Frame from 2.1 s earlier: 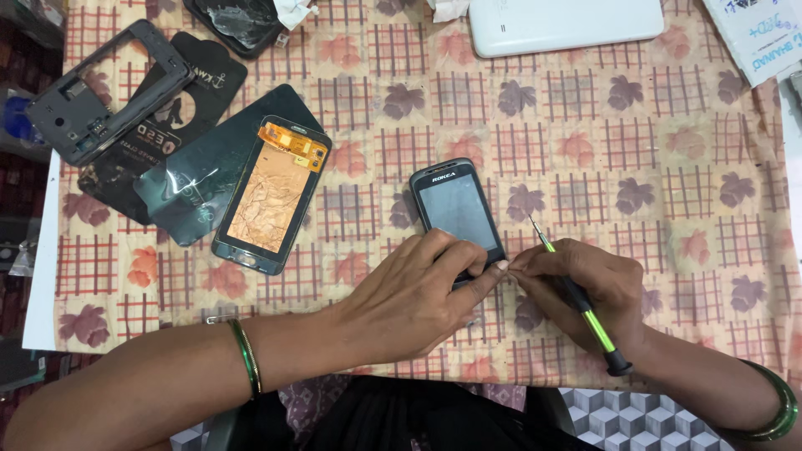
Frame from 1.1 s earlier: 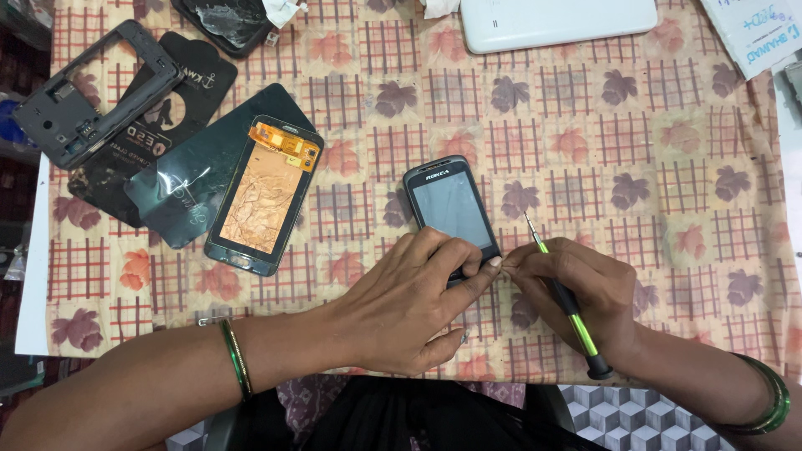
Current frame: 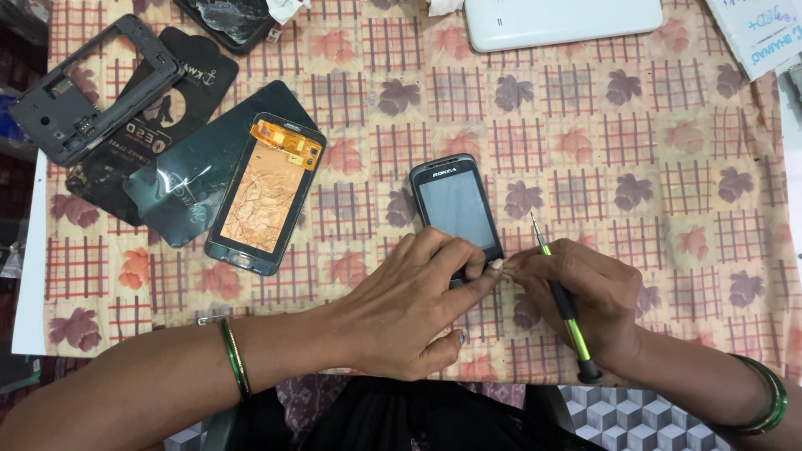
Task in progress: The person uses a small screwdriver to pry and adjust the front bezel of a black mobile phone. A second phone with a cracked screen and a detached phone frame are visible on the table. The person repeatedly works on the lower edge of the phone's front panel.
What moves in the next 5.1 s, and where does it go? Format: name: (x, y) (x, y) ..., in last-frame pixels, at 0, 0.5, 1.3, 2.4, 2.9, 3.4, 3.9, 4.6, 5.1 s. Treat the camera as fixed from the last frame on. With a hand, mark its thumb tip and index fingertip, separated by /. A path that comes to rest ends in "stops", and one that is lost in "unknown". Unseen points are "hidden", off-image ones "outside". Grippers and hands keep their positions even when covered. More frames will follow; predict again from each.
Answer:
green and black screwdriver: (563, 302) (559, 308) (550, 311) (550, 309) (605, 261) (557, 311) (544, 320) (586, 300) (591, 303)
left hand: (447, 339)/(484, 282) (453, 346)/(488, 284) (447, 343)/(492, 274) (445, 330)/(493, 280) (428, 261)/(458, 227) (455, 306)/(433, 161) (455, 305)/(434, 174) (459, 312)/(423, 168) (465, 317)/(423, 171)
right hand: (512, 271)/(523, 263) (513, 275)/(522, 271) (511, 282)/(520, 270) (503, 277)/(519, 274) (539, 244)/(554, 244) (510, 289)/(526, 285) (504, 298)/(520, 297) (534, 261)/(552, 271) (531, 270)/(555, 274)

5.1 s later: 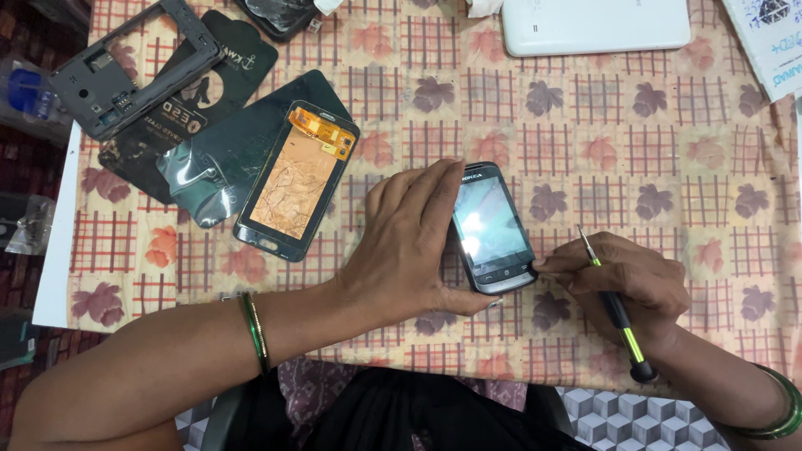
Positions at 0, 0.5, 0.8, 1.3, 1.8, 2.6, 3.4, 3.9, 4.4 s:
green and black screwdriver: (614, 307) (616, 309) (609, 316) (597, 329) (599, 335) (623, 318) (590, 338) (609, 340) (607, 334)
right hand: (555, 272)/(580, 277) (549, 271)/(584, 277) (547, 275)/(580, 284) (541, 294)/(564, 298) (547, 295)/(570, 303) (562, 272)/(599, 284) (550, 282)/(572, 307) (556, 296)/(586, 308) (555, 282)/(592, 299)

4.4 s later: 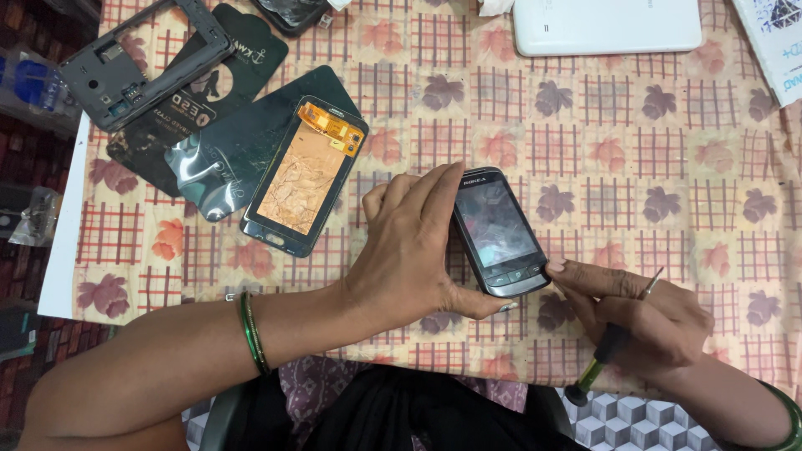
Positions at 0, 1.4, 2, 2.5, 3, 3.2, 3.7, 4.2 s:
green and black screwdriver: (613, 340) (608, 327) (597, 329) (595, 287) (600, 257) (587, 260) (588, 268) (588, 268)
left hand: (498, 326)/(454, 169) (496, 328)/(452, 172) (492, 328)/(454, 175) (479, 316)/(461, 176) stops
right hand: (561, 286)/(598, 304) (564, 290)/(603, 301) (547, 292)/(596, 305) (557, 248)/(586, 268) (603, 241)/(601, 205) (612, 240)/(604, 202) (572, 270)/(562, 261) (558, 272)/(544, 250)

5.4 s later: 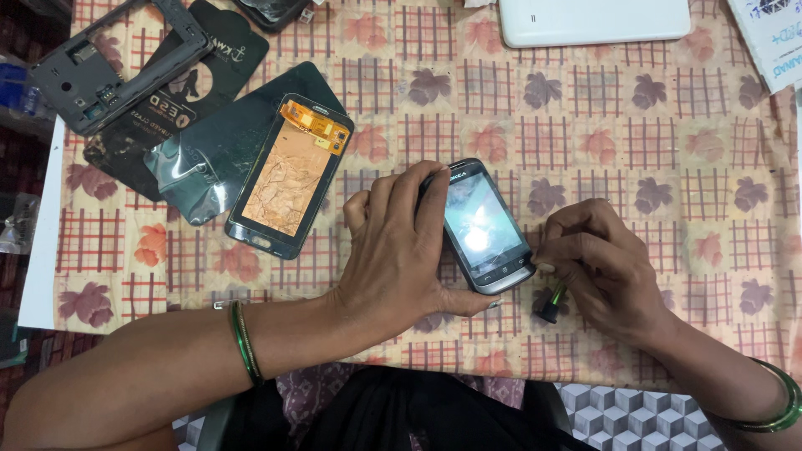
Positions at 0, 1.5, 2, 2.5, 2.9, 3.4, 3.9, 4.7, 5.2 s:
right hand: (543, 256)/(538, 257) (534, 270)/(541, 257) (532, 283)/(534, 260) (542, 281)/(541, 263) (535, 273)/(545, 259) (548, 274)/(539, 259) (542, 274)/(540, 265) (569, 265)/(562, 256) (571, 271)/(570, 264)

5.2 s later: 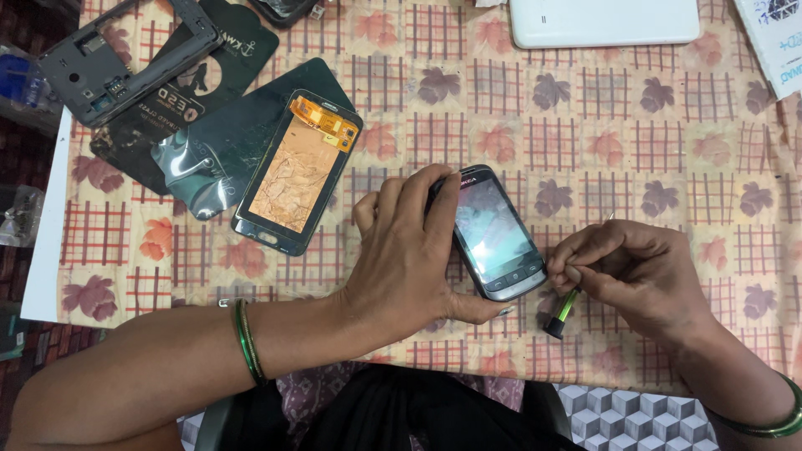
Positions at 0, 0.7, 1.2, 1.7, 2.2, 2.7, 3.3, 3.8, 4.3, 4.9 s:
right hand: (576, 273)/(576, 267) (572, 273)/(567, 266) (558, 283)/(559, 277) (553, 284)/(551, 275) (550, 283)/(546, 277) (553, 279)/(546, 270) (551, 282)/(546, 269) (555, 278)/(549, 267) (559, 277)/(549, 263) (559, 282)/(553, 269)

